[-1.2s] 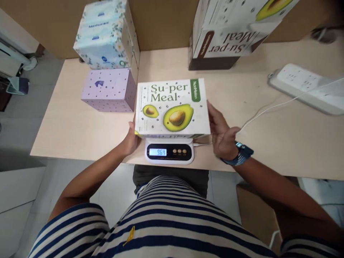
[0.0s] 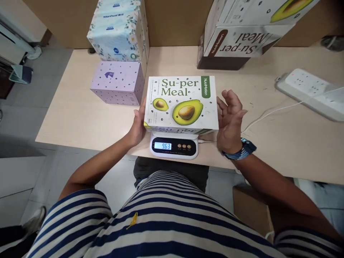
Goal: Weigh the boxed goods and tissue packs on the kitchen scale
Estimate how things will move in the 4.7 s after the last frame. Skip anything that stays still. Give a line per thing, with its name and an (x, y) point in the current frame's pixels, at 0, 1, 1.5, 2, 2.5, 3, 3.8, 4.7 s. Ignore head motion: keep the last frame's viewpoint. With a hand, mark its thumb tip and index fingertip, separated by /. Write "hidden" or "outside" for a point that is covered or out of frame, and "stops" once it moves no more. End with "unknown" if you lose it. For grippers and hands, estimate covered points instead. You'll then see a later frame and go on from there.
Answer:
white avocado Super Meal box: (182, 105) (182, 105) (182, 105) (276, 71) (228, 84) (225, 78) (223, 76) (221, 77)
left hand: (133, 108)/(154, 90) (134, 107)/(158, 91) (127, 107)/(140, 87) (249, 96)/(235, 46) (221, 82)/(222, 73) (215, 85)/(212, 73) (214, 80)/(211, 71) (197, 82)/(205, 75)
right hand: (244, 112)/(227, 89) (244, 110)/(229, 89) (219, 115)/(219, 95) (288, 98)/(319, 59) (237, 93)/(243, 73) (231, 84)/(239, 71) (232, 81)/(240, 67) (233, 81)/(243, 67)

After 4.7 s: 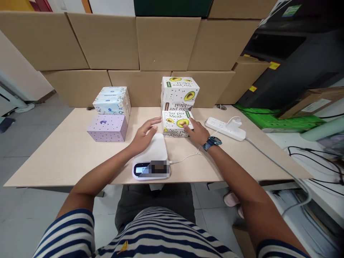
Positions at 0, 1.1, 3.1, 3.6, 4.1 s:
purple dotted box: (107, 128) (127, 120) (156, 139) (156, 139) (154, 140)
left hand: (157, 126)/(162, 122) (94, 135)/(112, 118) (131, 124)/(149, 128) (132, 123)/(150, 128) (126, 124)/(139, 126)
right hand: (183, 125)/(188, 118) (143, 119)/(138, 105) (173, 138)/(167, 122) (172, 138)/(169, 123) (175, 138)/(169, 123)

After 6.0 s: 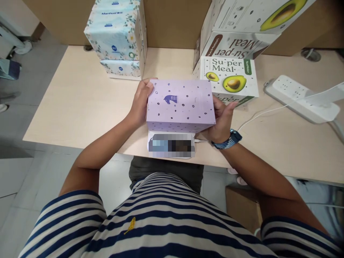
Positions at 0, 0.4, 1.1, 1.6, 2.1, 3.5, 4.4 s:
purple dotted box: (181, 105) (181, 105) (177, 105) (269, 55) (234, 55) (243, 56) (243, 56)
floral Manhua tissue pack: (113, 36) (113, 36) (113, 36) (113, 36) (113, 36) (98, 38) (179, 111)
left hand: (151, 80)/(153, 85) (131, 76)/(145, 68) (132, 118)/(153, 98) (258, 66)/(255, 25) (218, 64)/(213, 47) outside (135, 111)/(157, 102)
right hand: (232, 106)/(196, 92) (240, 103)/(237, 79) (211, 132)/(213, 99) (241, 89)/(299, 46) (229, 78)/(271, 40) (102, 19)/(127, 12) (206, 131)/(198, 102)

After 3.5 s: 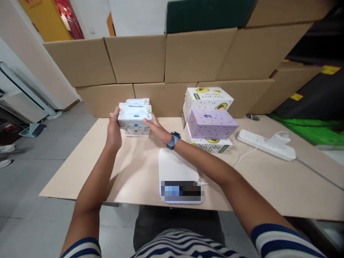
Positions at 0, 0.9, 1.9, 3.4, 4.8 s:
floral Manhua tissue pack: (135, 118) (186, 155) (186, 156) (221, 153) (229, 153)
floral Manhua tissue pack: (137, 132) (137, 132) (137, 132) (137, 132) (147, 119)
left hand: (111, 109)/(124, 105) (158, 157)/(169, 150) (159, 159)/(175, 151) (221, 158)/(200, 139) (136, 140)/(135, 124)
right hand: (143, 114)/(149, 106) (210, 169)/(198, 148) (210, 170)/(198, 149) (223, 164)/(244, 148) (164, 114)/(156, 109)

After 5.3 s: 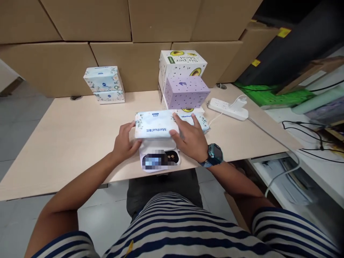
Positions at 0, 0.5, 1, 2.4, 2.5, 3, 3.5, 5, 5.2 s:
floral Manhua tissue pack: (156, 125) (157, 129) (157, 129) (159, 127) (159, 127) (158, 128) (181, 115) (200, 110) (200, 110)
left hand: (142, 139)/(136, 121) (141, 144)/(139, 125) (131, 136)/(130, 117) (130, 132)/(129, 116) (130, 132)/(129, 114) (140, 147)/(133, 116) unknown
right hand: (171, 130)/(171, 113) (172, 130)/(167, 120) (175, 130)/(170, 126) (188, 132)/(178, 126) (188, 132)/(178, 126) (183, 139)/(170, 126) (196, 144)/(205, 108) unknown

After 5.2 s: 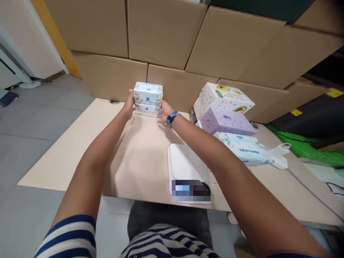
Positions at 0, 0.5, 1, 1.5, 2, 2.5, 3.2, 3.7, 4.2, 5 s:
floral Manhua tissue pack: (148, 94) (159, 68) (205, 162) (198, 159) (210, 160) (208, 159) (205, 155) (205, 158) (203, 161) (206, 159)
left hand: (129, 87)/(142, 95) (144, 87)/(134, 59) (182, 181)/(176, 162) (166, 165)/(167, 161) (176, 168)/(176, 162) (180, 169)/(178, 160) (181, 174)/(180, 160) (190, 178)/(185, 160) (196, 188)/(187, 164) unknown
right hand: (158, 92)/(152, 99) (170, 85)/(167, 95) (219, 187)/(226, 147) (215, 181)/(219, 166) (227, 184)/(249, 169) (225, 179)/(231, 169) (221, 175)/(224, 159) (219, 175)/(223, 159) (213, 178)/(216, 162) (234, 180)/(230, 174)

